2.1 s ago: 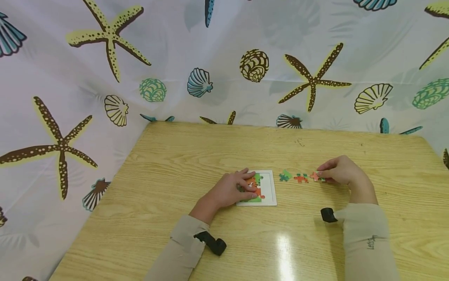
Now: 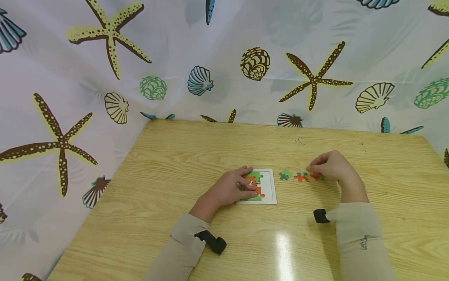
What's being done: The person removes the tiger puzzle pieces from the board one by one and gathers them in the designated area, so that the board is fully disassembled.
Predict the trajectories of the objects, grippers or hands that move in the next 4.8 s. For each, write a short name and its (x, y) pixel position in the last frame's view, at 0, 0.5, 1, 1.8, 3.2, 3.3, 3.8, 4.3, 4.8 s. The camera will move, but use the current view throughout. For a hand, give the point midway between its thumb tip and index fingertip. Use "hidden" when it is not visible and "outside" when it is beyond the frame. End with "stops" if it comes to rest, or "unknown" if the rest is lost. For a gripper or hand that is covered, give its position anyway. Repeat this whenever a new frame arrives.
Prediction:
right hand: (288, 165) (282, 164) (278, 165) (271, 162) (259, 165) (258, 165) (253, 167) (251, 168) (249, 167)

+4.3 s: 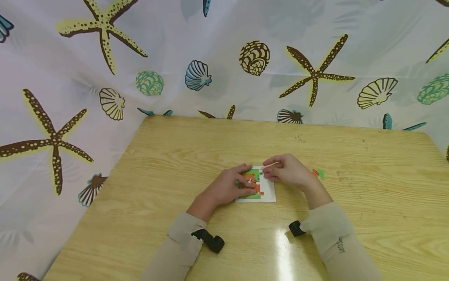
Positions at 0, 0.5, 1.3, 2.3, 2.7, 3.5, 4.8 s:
green puzzle piece with orange tabs: (255, 173) (255, 173) (255, 173) (254, 172) (256, 171) (258, 172) (270, 176)

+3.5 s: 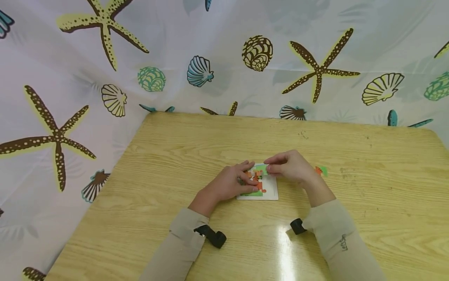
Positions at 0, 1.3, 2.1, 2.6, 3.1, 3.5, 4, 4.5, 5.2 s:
green puzzle piece with orange tabs: (260, 169) (272, 173) (278, 174) (283, 175) (285, 179) (287, 180) (287, 181) (289, 183) (291, 184)
right hand: (250, 163) (260, 165) (265, 166) (268, 169) (271, 172) (272, 173) (273, 175) (274, 178) (274, 174)

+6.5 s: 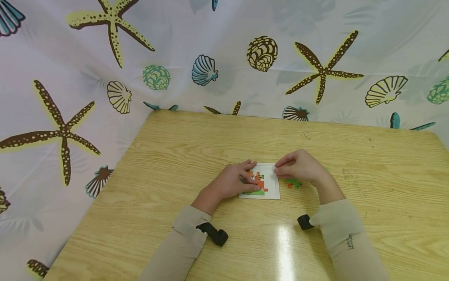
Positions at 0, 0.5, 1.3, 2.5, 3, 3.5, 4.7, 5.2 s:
orange tiger-face puzzle piece: (259, 179) (259, 179) (259, 179) (259, 179) (258, 179) (258, 177) (262, 174) (267, 172)
right hand: (258, 166) (253, 169) (248, 170) (247, 170) (247, 171) (246, 169) (253, 168) (258, 167)

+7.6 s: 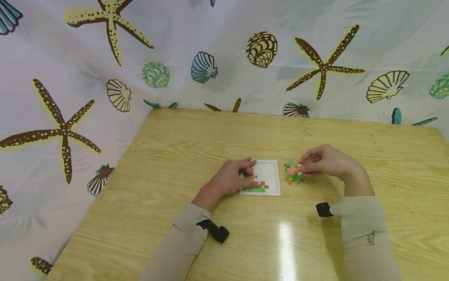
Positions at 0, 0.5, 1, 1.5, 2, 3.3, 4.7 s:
orange tiger-face puzzle piece: (294, 170) (299, 172) (305, 174) (309, 176) (311, 178) (311, 179) (311, 182)
right hand: (281, 164) (286, 167) (290, 168) (294, 169) (295, 170) (296, 174) (277, 169)

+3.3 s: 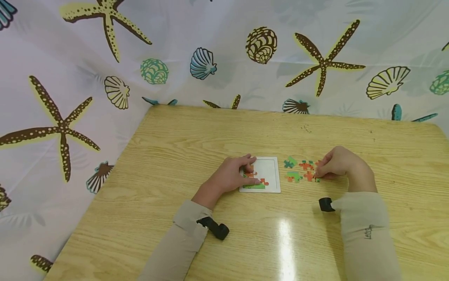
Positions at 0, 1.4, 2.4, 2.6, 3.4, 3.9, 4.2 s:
right hand: (295, 171) (277, 166) (262, 167) (261, 167) (253, 168) (250, 172) (249, 173)

